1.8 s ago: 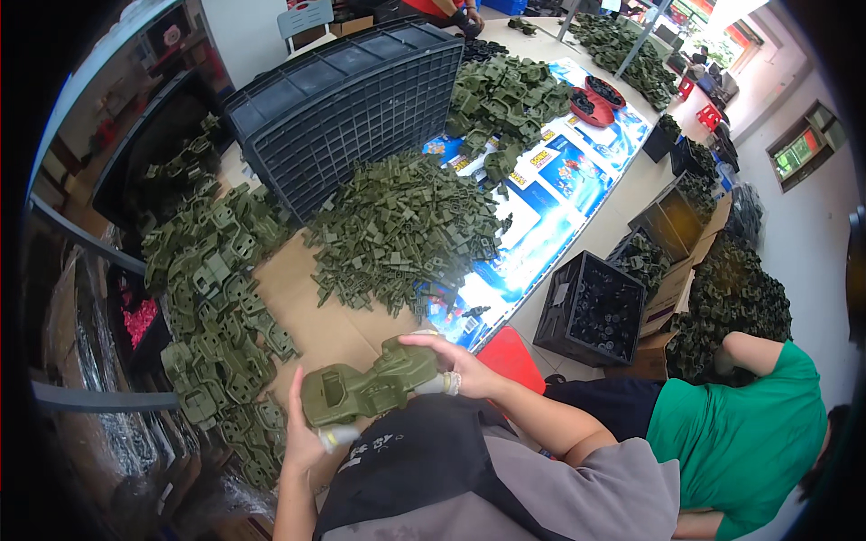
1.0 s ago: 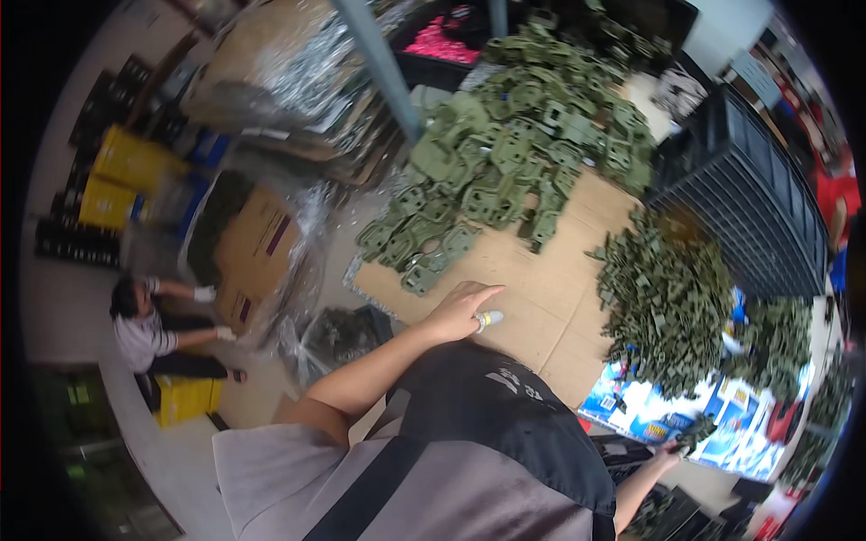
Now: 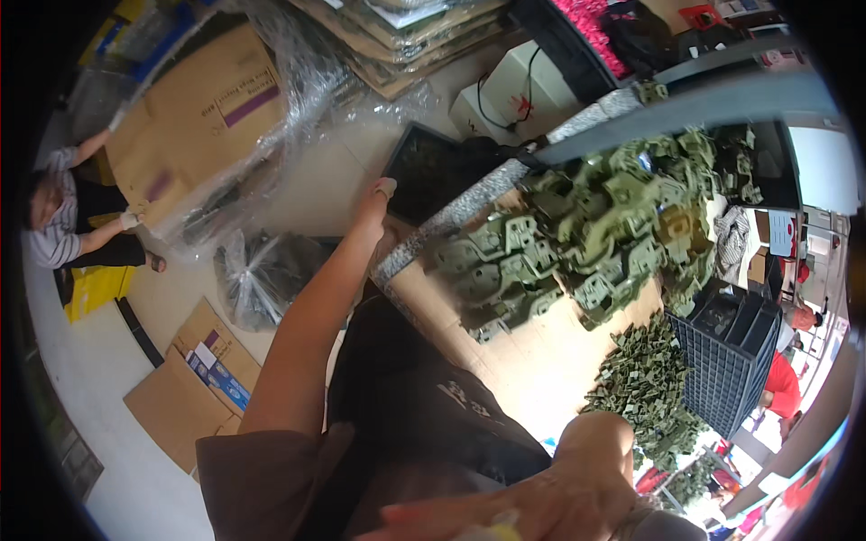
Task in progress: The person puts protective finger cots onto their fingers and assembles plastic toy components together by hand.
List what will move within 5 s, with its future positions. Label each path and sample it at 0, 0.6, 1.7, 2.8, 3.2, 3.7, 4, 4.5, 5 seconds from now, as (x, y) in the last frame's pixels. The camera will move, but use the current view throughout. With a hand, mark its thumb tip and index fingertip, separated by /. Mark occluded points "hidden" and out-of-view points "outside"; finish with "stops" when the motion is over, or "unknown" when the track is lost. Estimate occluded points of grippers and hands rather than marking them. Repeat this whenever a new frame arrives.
black mesh shoulder bag: (467, 165) (492, 167) (439, 118) (451, 82) (449, 108) (425, 149) (426, 137) (477, 160) hidden
left hand: (393, 190)/(395, 180) (467, 164)/(454, 161) (373, 132)/(384, 125) (426, 127)/(436, 103) (425, 118)/(432, 99) (401, 148)/(407, 149) (403, 141)/(405, 136) (458, 155)/(456, 152) (489, 200)/(507, 182)
right hand: outside (594, 71)/(394, 110) (457, 165)/(446, 170) unknown

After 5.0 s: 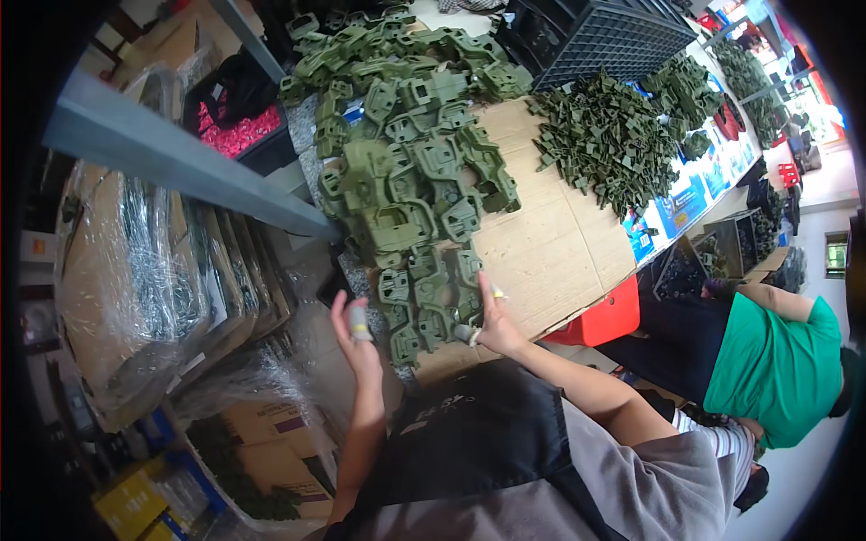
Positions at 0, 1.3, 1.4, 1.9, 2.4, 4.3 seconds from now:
green toy car body: hidden (580, 235) (585, 239) (534, 269) (605, 244) (576, 253)
green toy chassis plate: (465, 284) hidden hidden (563, 230) (546, 254) (546, 254)
small green plastic part: hidden hidden hidden hidden (635, 231) (617, 305)
left hand: (359, 314)/(346, 293) (580, 281)/(558, 232) (585, 282)/(556, 237) (554, 282)/(521, 251) (607, 250)/(605, 216) (592, 225)/(575, 225)
right hand: (464, 326)/(490, 271) (596, 276)/(603, 221) (602, 278)/(611, 219) (589, 268)/(596, 227) (628, 239)/(629, 234) (623, 311)/(614, 303)

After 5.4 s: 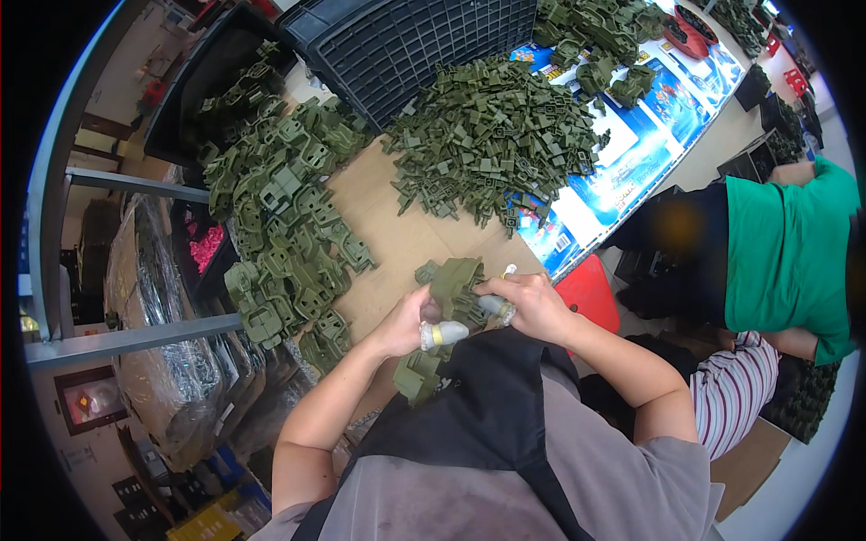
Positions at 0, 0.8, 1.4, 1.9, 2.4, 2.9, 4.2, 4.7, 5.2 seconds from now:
green toy car body: (440, 325) (379, 300) (442, 304) (450, 313) (462, 314) (459, 319) (394, 290) (447, 338) (453, 344)
green toy chassis plate: (428, 273) (428, 273) (428, 273) (428, 273) (428, 273) (428, 273) (440, 308) hidden hidden
left hand: (456, 333)/(460, 289) (370, 287)/(384, 283) (426, 284)/(454, 291) (440, 288)/(461, 290) (452, 287)/(468, 285) (452, 296)/(467, 289) (407, 296)/(380, 275) (444, 348)/(449, 296) (455, 359)/(460, 311)
right hand: (504, 306)/(482, 290) (509, 235)/(509, 222) (525, 336)/(504, 325) (514, 352)/(480, 345) (505, 350)/(490, 346) (499, 354)/(482, 349) (451, 302)/(439, 274) (484, 336)/(462, 300) (493, 346)/(471, 316)

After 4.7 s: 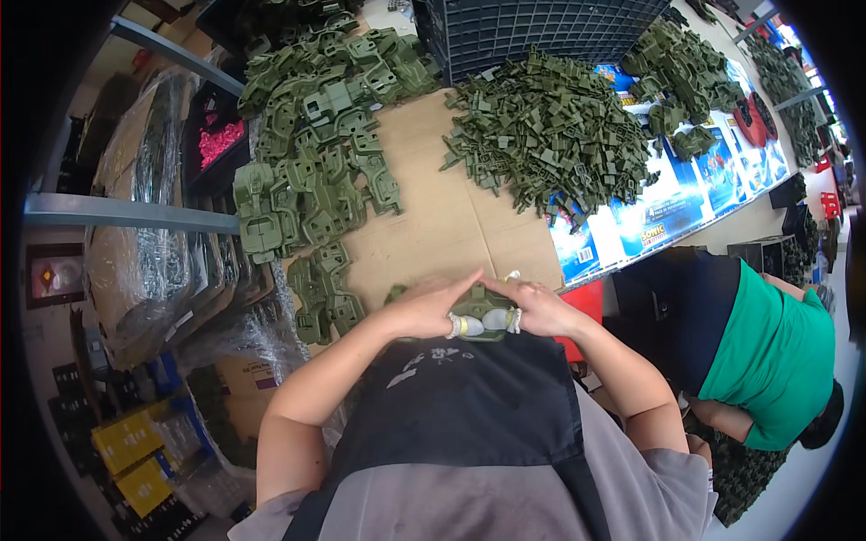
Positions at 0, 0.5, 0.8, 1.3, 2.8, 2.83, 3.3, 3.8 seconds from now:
green toy car body: (460, 308) (463, 317) (466, 308) (488, 307) (491, 292) (486, 296) (480, 309) (687, 124)
left hand: (454, 319)/(478, 268) (461, 333)/(482, 286) (432, 328)/(435, 271) (459, 326)/(459, 272) (435, 322)/(420, 216) (433, 327)/(413, 221) (446, 335)/(414, 260) (403, 304)/(390, 267)
right hand: (498, 319)/(486, 276) (501, 331)/(488, 295) (516, 317)/(509, 282) (470, 316)/(455, 272) (531, 309)/(542, 255) (528, 309)/(539, 256) (519, 326)/(515, 278) (693, 135)/(679, 127)

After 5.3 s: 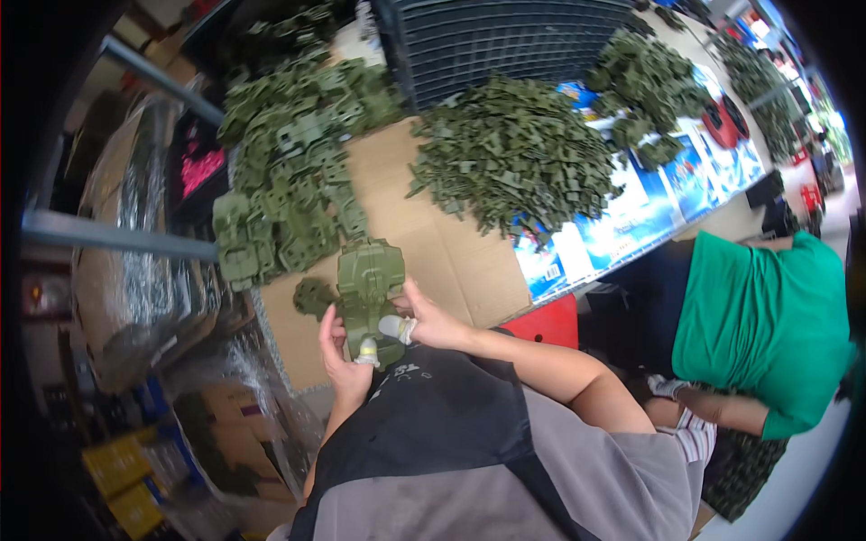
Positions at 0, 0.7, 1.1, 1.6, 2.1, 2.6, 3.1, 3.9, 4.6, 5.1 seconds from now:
green toy car body: (371, 298) (381, 285) (293, 294) (339, 276) (387, 312) (399, 321) (387, 328) (322, 269) (378, 275) (414, 289)
green toy chassis plate: hidden hidden (417, 250) (399, 283) stops
small green plastic part: hidden hidden hidden hidden (467, 271) (440, 294) hidden hidden hidden hidden
left hand: (369, 340)/(328, 308) (388, 326)/(340, 284) (291, 306)/(282, 286) (308, 264)/(336, 240) (391, 287)/(407, 268) (419, 315)/(429, 292) (402, 331)/(410, 306) (312, 248)/(348, 249) (359, 253)/(389, 255) (398, 271)/(424, 275)
right hand: (382, 338)/(388, 268) (412, 323)/(423, 256) (447, 291)/(460, 235) (533, 248)/(546, 246) (484, 297)/(480, 276) (470, 314)/(447, 292) (451, 322)/(431, 302) (450, 268)/(446, 263) (506, 244)/(516, 236) (524, 249)/(520, 238)

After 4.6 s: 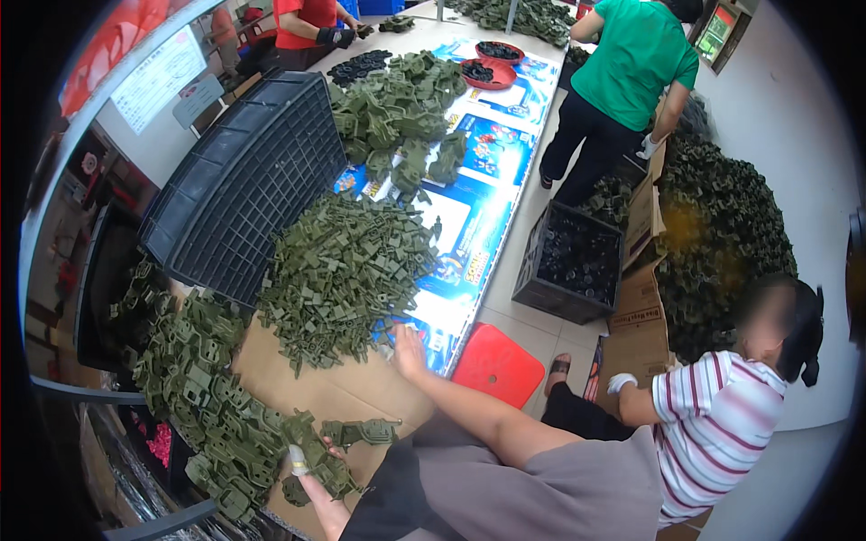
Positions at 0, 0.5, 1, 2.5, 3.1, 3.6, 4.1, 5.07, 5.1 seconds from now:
green toy car body: (315, 453) (344, 445) (350, 457) (368, 454) (306, 457) (320, 443) (316, 450) (402, 459) (404, 459)
left hand: (290, 448)/(311, 434) (322, 443)/(344, 430) (337, 448)/(344, 434) (356, 439)/(357, 432) (293, 458)/(285, 444) (323, 443)/(307, 434) (313, 454)/(300, 443) (384, 475)/(379, 435) (385, 475)/(381, 436)
right hand: (394, 346)/(395, 334) (403, 345)/(391, 340) (405, 457)/(384, 466) (418, 458)/(398, 469) (395, 430)/(364, 413) (364, 460)/(332, 428) (362, 464)/(330, 437) (415, 451)/(388, 438) (417, 451)/(390, 438)

